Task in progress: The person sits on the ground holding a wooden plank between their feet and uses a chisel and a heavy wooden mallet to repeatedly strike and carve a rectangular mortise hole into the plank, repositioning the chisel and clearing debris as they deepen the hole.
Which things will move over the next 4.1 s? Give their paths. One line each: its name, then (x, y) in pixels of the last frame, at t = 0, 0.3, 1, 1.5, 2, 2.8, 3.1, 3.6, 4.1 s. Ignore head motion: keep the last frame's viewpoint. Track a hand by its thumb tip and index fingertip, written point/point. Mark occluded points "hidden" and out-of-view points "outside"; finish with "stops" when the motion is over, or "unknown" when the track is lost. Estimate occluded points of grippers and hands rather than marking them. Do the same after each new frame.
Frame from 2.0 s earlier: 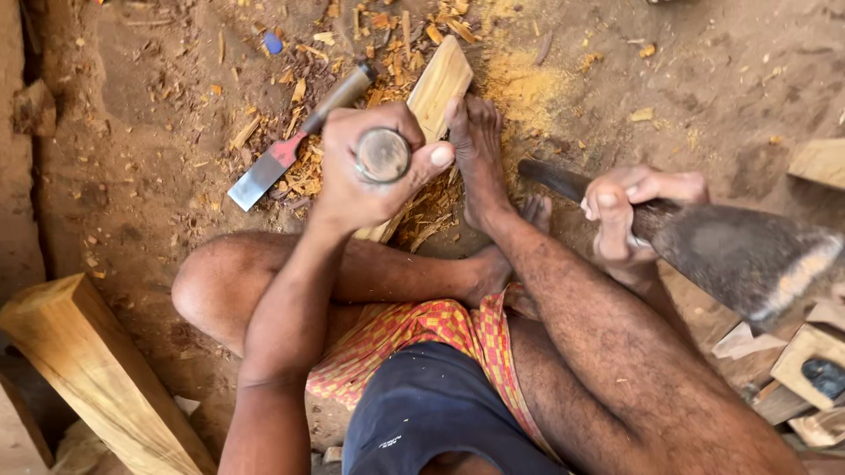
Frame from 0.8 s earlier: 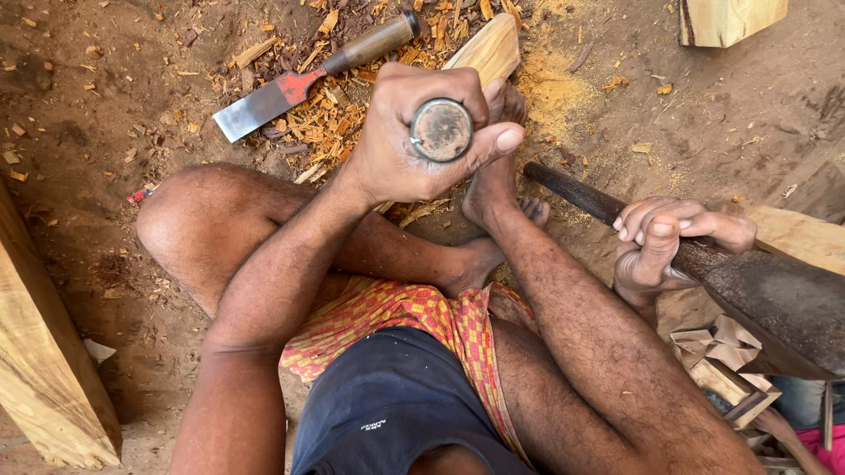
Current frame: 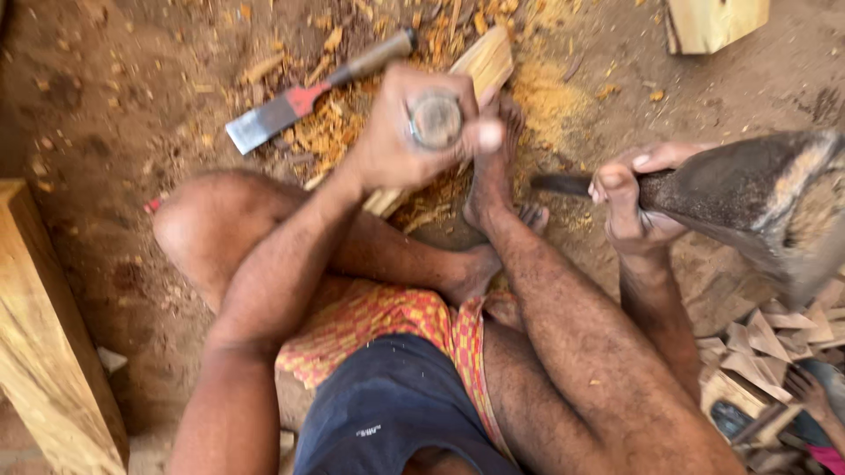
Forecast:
heavy axe-like mallet with dark handle: (706, 195) (604, 159) (531, 142) (669, 177) (676, 235) (697, 227) (716, 275) (718, 276) (697, 290)
narrow chisel with dark handle: (434, 120) (427, 131) (421, 139) (418, 145) (389, 162) (394, 186) (440, 117) (452, 129) (477, 191)
left hand: (486, 117)/(456, 119) (474, 147)/(460, 124) (488, 159)/(481, 114) (491, 146)/(484, 123) (430, 167)/(406, 183) (380, 262)/(364, 190) (485, 186)/(466, 114) (513, 162)/(474, 137) (497, 214)/(479, 195)
right hand: (489, 117)/(496, 105) (488, 134)/(490, 114) (517, 201)/(536, 135) (487, 116)/(504, 104) (488, 112)/(497, 95) (493, 108)/(495, 85) (491, 105)/(481, 95) (485, 135)/(470, 136) (646, 239)/(646, 222)

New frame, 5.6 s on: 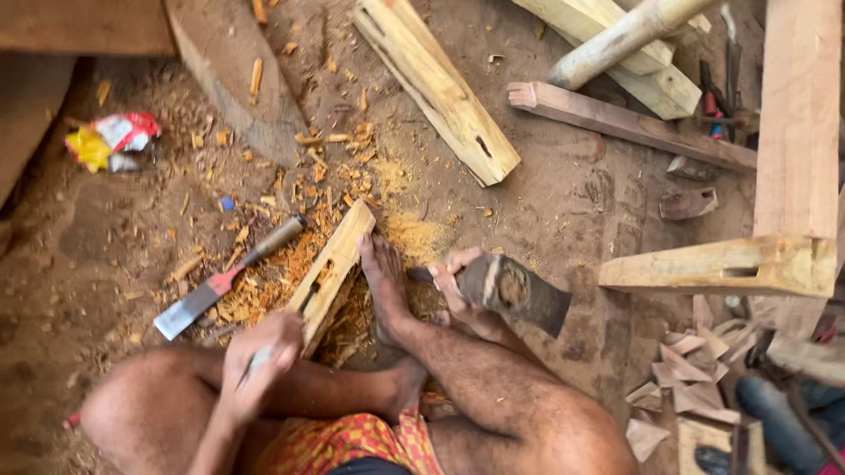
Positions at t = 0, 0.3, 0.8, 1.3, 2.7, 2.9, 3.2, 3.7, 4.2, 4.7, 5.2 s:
heavy axe-like mallet with dark handle: (495, 284) (502, 272) (538, 286) (557, 312) (555, 309) (534, 307) (544, 305) (489, 199) (521, 253) (520, 257) (536, 299)
narrow chisel with dark handle: (271, 343) (293, 317) (246, 330) (240, 263) (355, 191) (373, 177) (381, 181) (388, 185) (383, 189) (317, 196) (235, 291)
left hand: (302, 345)/(303, 346) (329, 294)/(323, 299) (303, 358)/(279, 355) (326, 268)/(325, 272) (395, 186)/(396, 182) (430, 177)/(405, 169) (422, 191)/(406, 195) (413, 199)/(401, 193) (401, 192)/(395, 196) (389, 207)/(381, 198) (298, 279)/(265, 263)
right hand: (369, 244)/(386, 239) (368, 244)/(381, 237) (361, 241)/(365, 233) (361, 244)/(365, 247) (491, 284)/(515, 282) (481, 288)/(506, 285) (489, 289)/(511, 286) (459, 176)/(465, 181) (468, 258)/(483, 233) (398, 237)/(399, 218) (367, 253)/(370, 242)

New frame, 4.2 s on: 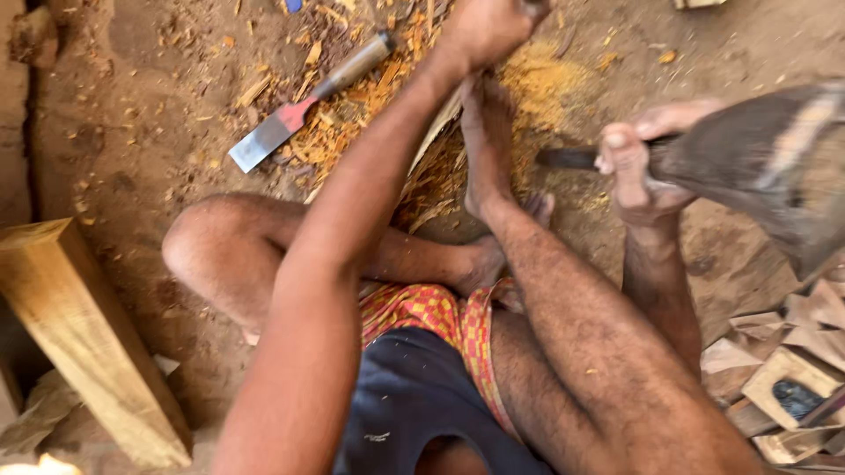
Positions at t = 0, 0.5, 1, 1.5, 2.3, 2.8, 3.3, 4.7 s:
heavy axe-like mallet with dark handle: (726, 158) (725, 169) (703, 217) (738, 203) (684, 248) (753, 222) (726, 219) (645, 198)
narrow chisel with dark handle: (531, 7) (417, 5) (305, 139) (327, 138) stops
wide chisel with red neck and wooden handle: (310, 102) (310, 102) (310, 102) (315, 101) (434, 153) (460, 148) (354, 93) (420, 171)
left hand: (550, 3)/(537, 8) (521, 24)/(512, 6) (387, 117)/(350, 87) (388, 107)/(372, 83) (509, 142)/(477, 143) (512, 139)/(488, 123) (530, 99)/(473, 93) (493, 164)/(500, 146)
right hand: (629, 145)/(672, 109) (532, 97)/(539, 58) (478, 104)/(483, 79) (480, 100)/(491, 80) (548, 169)/(578, 145) (567, 235)/(591, 196) (634, 236)/(678, 174) (432, 141)/(441, 136)

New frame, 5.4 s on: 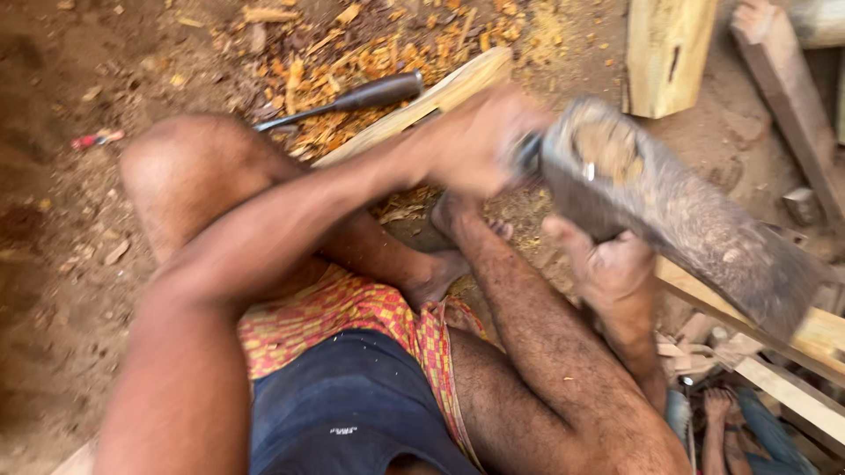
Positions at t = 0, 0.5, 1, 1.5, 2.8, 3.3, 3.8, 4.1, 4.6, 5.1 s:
heavy axe-like mallet with dark handle: (647, 211) (735, 305) (667, 267) (659, 249) (640, 292) (692, 316) (687, 309) (682, 302) (618, 156) (597, 147)
wide chisel with red neck and wooden handle: (527, 154) (556, 146) (487, 30) (502, 154) (575, 98) (491, 122) (498, 120) (508, 134) (519, 125) (500, 124)
left hand: (527, 179)/(540, 162) (574, 159)/(535, 151) (526, 116)/(533, 99) (523, 173)/(522, 156) (576, 137)/(602, 91) (573, 153)/(540, 122) (573, 138)/(513, 125) (580, 160)/(527, 144) (541, 156)/(545, 121) (519, 149)/(524, 124)
right hand: (537, 216)/(542, 217) (484, 169)/(493, 162) (428, 134)/(441, 139) (429, 144)/(441, 147) (443, 152)/(455, 155) (640, 267)/(654, 266) (640, 278)/(666, 276) (628, 273)/(656, 268) (416, 156)/(434, 140) (535, 174)/(550, 136)

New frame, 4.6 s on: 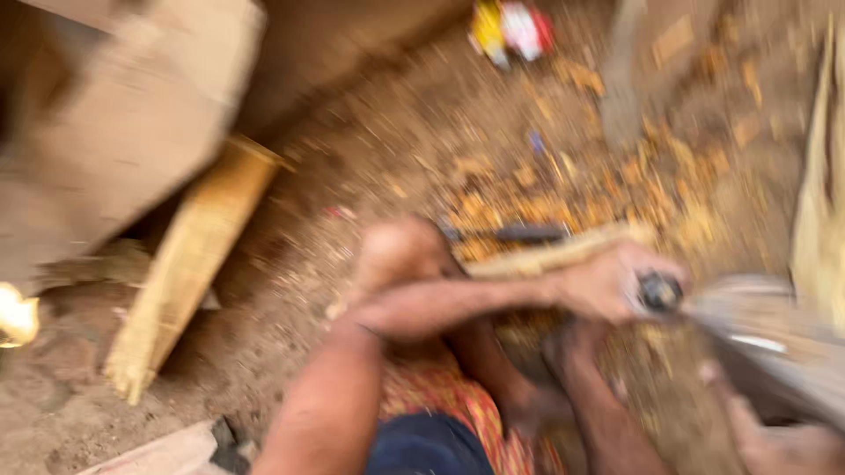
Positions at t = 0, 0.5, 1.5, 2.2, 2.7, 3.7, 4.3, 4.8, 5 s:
heavy axe-like mallet with dark handle: (772, 356) (740, 336) outside (686, 383) outside outside outside outside outside
wide chisel with red neck and wooden handle: (655, 292) (635, 290) (636, 279) (635, 302) (634, 323) (590, 279) (661, 271) (673, 289) (659, 298)
left hand: (672, 324)/(682, 295) (652, 313)/(661, 293) (661, 314)/(644, 293) (636, 328)/(649, 306) (684, 365)/(698, 338) (690, 340)/(656, 323) (725, 325)/(671, 296) (741, 349)/(711, 313) (729, 360)/(717, 328)
right hand: (548, 291)/(568, 282) (665, 341)/(687, 311) (738, 389)/(773, 380) (668, 371)/(694, 377) (738, 414)/(766, 435) outside outside outside outside

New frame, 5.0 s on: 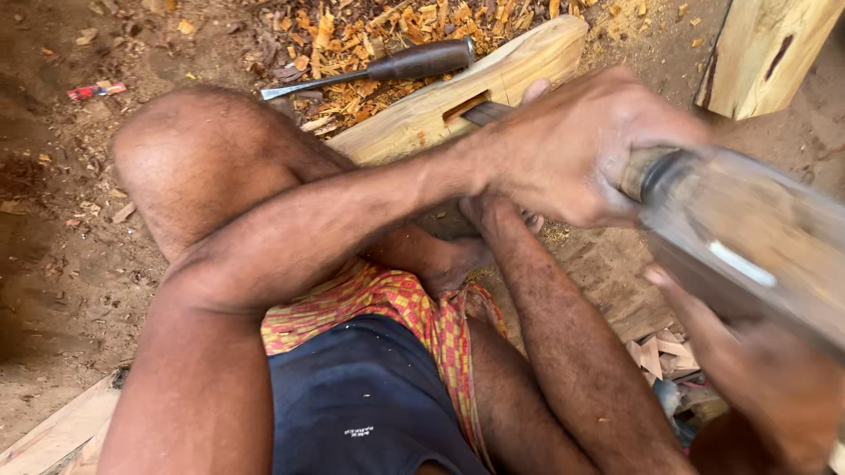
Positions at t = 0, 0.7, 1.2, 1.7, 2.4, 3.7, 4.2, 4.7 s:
heavy axe-like mallet with dark handle: (759, 257) (746, 306) (766, 333) (707, 252) (526, 190) (616, 241) (662, 181) (643, 277)
wide chisel with red neck and wooden handle: (601, 158) (610, 79) (627, 135) (581, 157) (434, 136) outside stops
left hand: (672, 218)/(661, 176) (640, 204)/(672, 175) (645, 196)/(622, 144) (582, 212)/(599, 170) (487, 195)/(487, 177) (462, 83)/outside (415, 112)/(422, 12) (405, 10)/outside
right hand: (725, 307)/(747, 300) (654, 236)/(708, 237) (734, 272)/(747, 281) (507, 130)/(510, 137) (532, 105)/(520, 100) (550, 87)/(545, 62) (541, 94)/(544, 62) (538, 84)/(542, 70)

